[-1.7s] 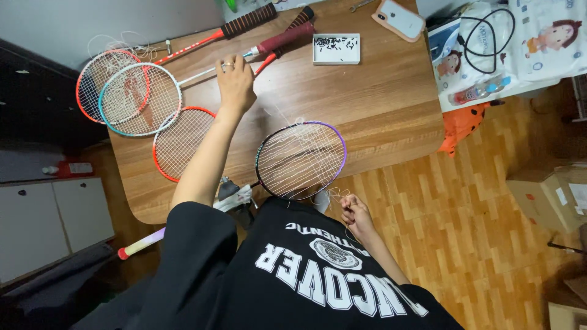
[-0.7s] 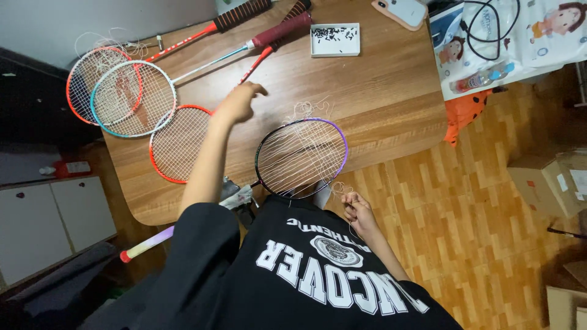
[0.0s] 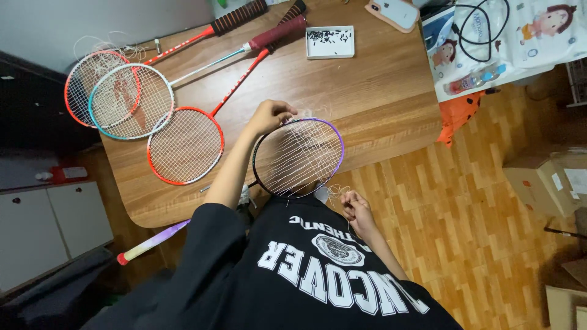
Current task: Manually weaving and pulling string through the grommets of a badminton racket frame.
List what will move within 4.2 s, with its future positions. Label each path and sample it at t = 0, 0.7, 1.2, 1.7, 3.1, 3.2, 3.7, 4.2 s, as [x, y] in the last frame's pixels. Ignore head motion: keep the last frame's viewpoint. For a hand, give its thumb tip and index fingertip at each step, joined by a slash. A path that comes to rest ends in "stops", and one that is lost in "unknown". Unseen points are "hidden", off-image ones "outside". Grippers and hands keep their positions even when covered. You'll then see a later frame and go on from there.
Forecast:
white racket string: [334, 190] [305, 119] [292, 119] [289, 122] [301, 136] [302, 137] [302, 135] [303, 130]
left hand: [289, 114]/[295, 113] [293, 123]/[294, 125] [282, 117]/[284, 121] [284, 110]/[281, 119] [289, 121]/[289, 115] [290, 121]/[289, 114] [280, 121]/[283, 119] [250, 106]/[254, 107]
right hand: [353, 190]/[349, 200] [342, 186]/[343, 190] [292, 136]/[295, 133] [292, 121]/[293, 120] [293, 117]/[292, 121] [291, 120]/[291, 121] [296, 118]/[295, 118] [308, 106]/[306, 111]

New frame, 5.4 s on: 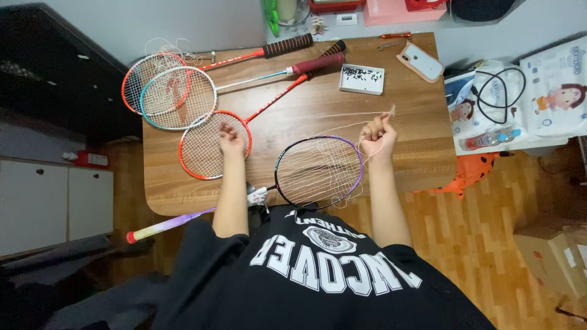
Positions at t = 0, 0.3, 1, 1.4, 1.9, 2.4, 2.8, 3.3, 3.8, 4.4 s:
white racket string: [335, 147] [339, 143] [341, 154] [337, 149] [336, 157] [334, 162] [329, 187] [334, 201] [353, 230] [363, 217]
left hand: [220, 127]/[220, 123] [195, 139]/[195, 132] [338, 119]/[337, 120] [335, 115]/[328, 118] [323, 108]/[319, 110] [296, 103]/[293, 97] [325, 203]/[310, 218] [349, 222]/[348, 227] [348, 274]/[345, 272] [358, 241]/[369, 241]
right hand: [390, 113]/[388, 112] [407, 117]/[408, 116] [350, 114]/[349, 121] [341, 119]/[339, 126] [344, 124]/[341, 130] [353, 169]/[359, 170] [342, 233]/[337, 244] [355, 218]/[351, 216] [362, 206]/[350, 217] [359, 254]/[352, 237]

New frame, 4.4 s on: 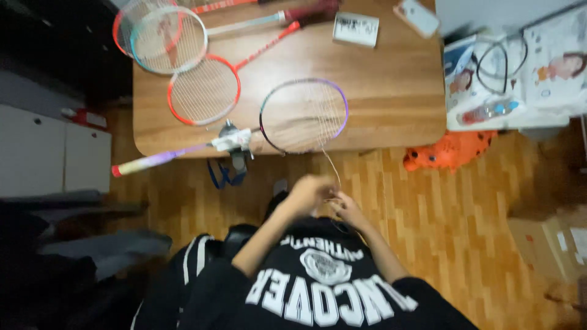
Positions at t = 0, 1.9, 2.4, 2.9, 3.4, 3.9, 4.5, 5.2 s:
white racket string: [332, 171] [322, 149] stops
black office chair: [240, 242] hidden hidden [216, 207] [229, 199] [230, 192] [228, 197] [231, 198]

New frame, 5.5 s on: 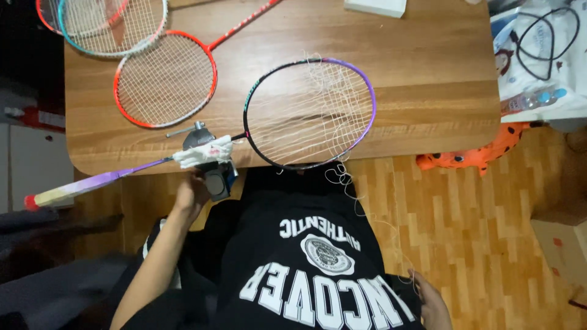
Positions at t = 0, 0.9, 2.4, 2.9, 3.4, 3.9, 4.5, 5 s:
white racket string: [341, 171] [341, 171] [323, 183] [347, 184] [346, 192] [352, 190] [334, 215] [342, 205]
black office chair: [220, 222] [203, 236] stops
left hand: [193, 170]/[200, 172] [188, 177]/[202, 171] [293, 177]/[276, 172] [339, 202]/[345, 205] [332, 237]/[331, 237] [340, 204]/[349, 208] [318, 202]/[320, 213] [334, 239]/[329, 247]
right hand: [411, 272]/[407, 278] [398, 261]/[401, 272] [324, 208]/[320, 209] [362, 232]/[372, 242] [356, 206]/[347, 215] [377, 231]/[371, 233] [334, 264]/[337, 272] [368, 198]/[340, 197]

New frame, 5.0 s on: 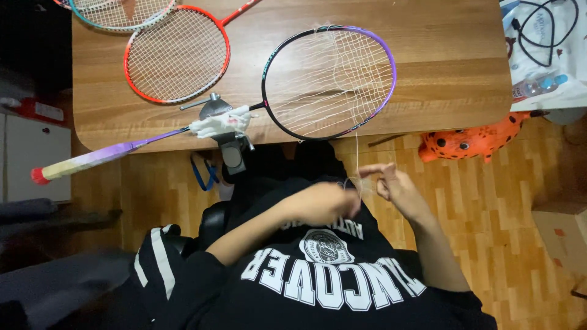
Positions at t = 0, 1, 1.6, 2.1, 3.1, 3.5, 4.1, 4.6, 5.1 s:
white racket string: [356, 182] [356, 126] [355, 124] [357, 130] [357, 129] [358, 130] [347, 188] [332, 189] [338, 183]
left hand: [352, 209]/[347, 219] [328, 147]/[322, 146] [332, 147]/[326, 145] [336, 148]/[328, 147] [335, 146]/[327, 146] [336, 149]/[327, 147] [332, 229]/[344, 236] [332, 176]/[344, 160] [329, 230]/[339, 240]
right hand: [386, 165]/[356, 169] [373, 117]/[371, 120] [372, 118]/[369, 125] [375, 113]/[373, 120] [377, 110]/[375, 114] [377, 113]/[375, 118] [365, 199]/[345, 182] [335, 237]/[328, 237] [353, 189]/[340, 200]

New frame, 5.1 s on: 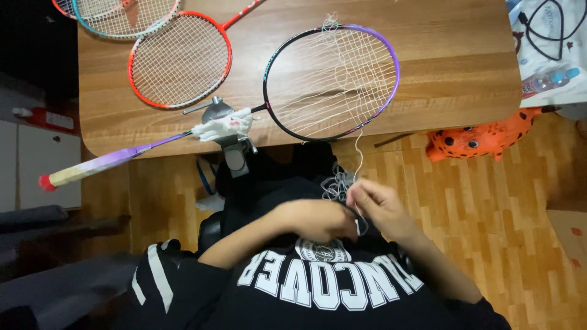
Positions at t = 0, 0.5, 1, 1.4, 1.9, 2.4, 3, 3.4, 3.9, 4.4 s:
white racket string: [343, 183] [350, 175] [340, 168] [353, 182] [352, 170] [361, 164] [353, 158] [352, 151] stops
left hand: [336, 231]/[347, 241] [344, 184]/[347, 188] [343, 190]/[338, 194] [323, 154]/[324, 159] [323, 156]/[323, 167] [281, 143]/[285, 128] [307, 168]/[290, 141] [309, 170]/[288, 139] [309, 166]/[288, 138] [311, 167]/[286, 134]
right hand: [358, 188]/[346, 200] [344, 207]/[341, 216] [357, 158]/[347, 165] [366, 169]/[362, 179] [391, 150]/[392, 168] [374, 156]/[380, 172] [358, 159]/[358, 147] [363, 148]/[380, 133] [367, 145]/[366, 148] [378, 150]/[379, 159]

